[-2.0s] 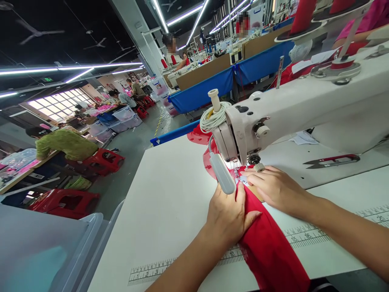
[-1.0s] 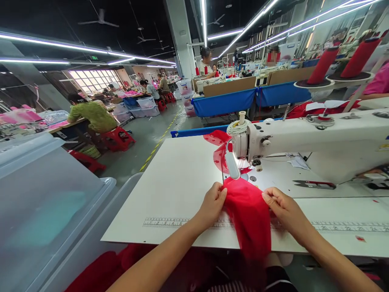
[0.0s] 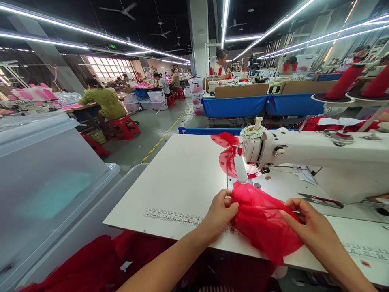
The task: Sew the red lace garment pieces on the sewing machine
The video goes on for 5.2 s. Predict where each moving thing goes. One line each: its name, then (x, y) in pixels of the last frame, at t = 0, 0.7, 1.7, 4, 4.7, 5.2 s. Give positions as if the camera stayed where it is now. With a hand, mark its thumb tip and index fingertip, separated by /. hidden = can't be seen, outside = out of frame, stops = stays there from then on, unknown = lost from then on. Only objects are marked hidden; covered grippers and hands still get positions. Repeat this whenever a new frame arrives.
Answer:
red lace and mesh garment piece: (264, 221) (255, 222) (247, 217) (271, 225) (266, 229) (260, 232)
left hand: (244, 203)/(237, 198) (250, 203)/(251, 208) (254, 207)/(242, 210) (243, 199)/(248, 198) (242, 199)/(247, 207) (264, 198)/(250, 205)
right hand: (278, 211)/(284, 209) (271, 213)/(268, 217) (254, 238)/(246, 228) unknown

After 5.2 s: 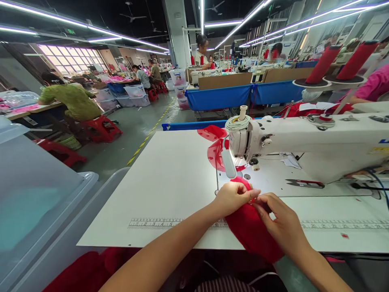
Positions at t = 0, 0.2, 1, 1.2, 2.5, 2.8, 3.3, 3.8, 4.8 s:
red lace and mesh garment piece: (252, 227) (255, 221) (251, 219) (252, 222) (247, 211) (247, 212) (248, 213) (247, 214) (247, 210)
left hand: (254, 191)/(241, 200) (249, 193)/(236, 199) (231, 196)/(236, 190) (233, 197)/(241, 196) (224, 184)/(233, 183) (227, 185)/(230, 184) (223, 183)/(231, 183) (223, 184)/(230, 184) (230, 184)/(229, 191)
right hand: (259, 202)/(258, 206) (263, 201)/(263, 203) (257, 207)/(252, 207) (249, 186)/(241, 190) (248, 186)/(237, 186) (248, 185)/(238, 185) (249, 186)/(238, 185) (249, 185)/(239, 183) (242, 184)/(236, 180)

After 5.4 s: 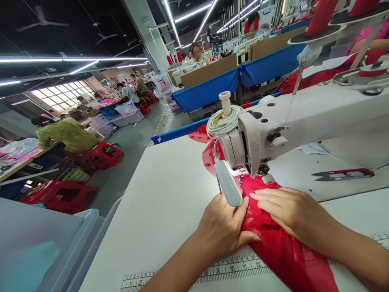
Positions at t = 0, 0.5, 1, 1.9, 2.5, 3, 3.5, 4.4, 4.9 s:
red lace and mesh garment piece: (277, 239) (273, 238) (277, 234) (272, 233) (271, 231) (267, 224) (261, 216) stops
left hand: (268, 246)/(247, 199) (268, 249)/(249, 200) (261, 232)/(247, 193) (263, 232)/(248, 198) (266, 241)/(248, 201) (262, 231)/(246, 194) (258, 226)/(244, 191) (263, 229)/(241, 206) (257, 219)/(240, 202)
right hand: (272, 205)/(256, 207) (272, 203)/(256, 205) (266, 196)/(253, 198) (267, 206)/(255, 210) (275, 205)/(258, 208) (270, 195)/(256, 200) (264, 191)/(251, 195) (266, 197)/(248, 196) (265, 194)/(247, 193)

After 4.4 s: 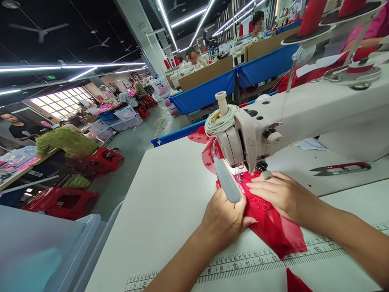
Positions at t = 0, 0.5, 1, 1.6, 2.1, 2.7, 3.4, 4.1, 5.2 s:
red lace and mesh garment piece: (264, 214) (263, 212) (264, 209) (263, 215) (261, 215) (255, 203) (261, 213) (255, 184) (262, 202)
sheer red garment piece: (208, 156) (208, 156) (206, 148) stops
left hand: (264, 224)/(242, 203) (258, 215)/(241, 199) (219, 155)/(217, 151) (246, 217)/(246, 226) (239, 219)/(240, 232) (246, 225)/(244, 236) (239, 216)/(250, 217) unknown
right hand: (266, 193)/(249, 194) (264, 190)/(247, 190) (269, 188)/(244, 189) (270, 197)/(253, 200) (284, 199)/(276, 207) (274, 205)/(258, 202) (268, 199)/(267, 207) (281, 167)/(278, 173) (279, 196)/(262, 185)

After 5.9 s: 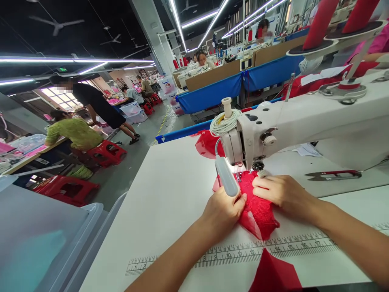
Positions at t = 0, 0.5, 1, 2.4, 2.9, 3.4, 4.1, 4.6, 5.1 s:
red lace and mesh garment piece: (255, 207) (255, 207) (255, 208) (253, 205) (252, 202) (253, 203) (254, 199) (256, 198) (251, 192)
left hand: (242, 197)/(239, 205) (236, 198)/(243, 197) (237, 199)/(244, 196) (233, 196)/(243, 190) (244, 203)/(242, 189) (237, 200)/(245, 192) (262, 225)/(247, 193) (241, 204)/(246, 204) (243, 200)/(241, 204)
right hand: (260, 189)/(266, 202) (259, 189)/(261, 198) (260, 190)/(259, 198) (269, 187)/(267, 197) (273, 190)/(264, 195) (278, 195)/(266, 200) (274, 191)/(267, 195) (279, 198)/(249, 188) (274, 194)/(253, 191)

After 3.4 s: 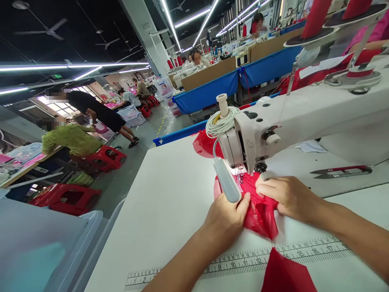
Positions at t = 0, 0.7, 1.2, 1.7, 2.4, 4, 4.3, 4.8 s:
red lace and mesh garment piece: (257, 206) (257, 201) (259, 200) (253, 194) (248, 189) (248, 187) (250, 184) (249, 188)
left hand: (239, 204)/(247, 195) (267, 230)/(249, 196) (243, 208)/(249, 207) (246, 204)/(243, 208) (249, 210)/(248, 215) unknown
right hand: (282, 196)/(270, 202) (278, 191)/(270, 196) (283, 199)/(251, 190) (278, 195)/(256, 193) (259, 198)/(265, 207) (262, 195)/(262, 197) (276, 180)/(271, 182) (260, 196)/(248, 193)

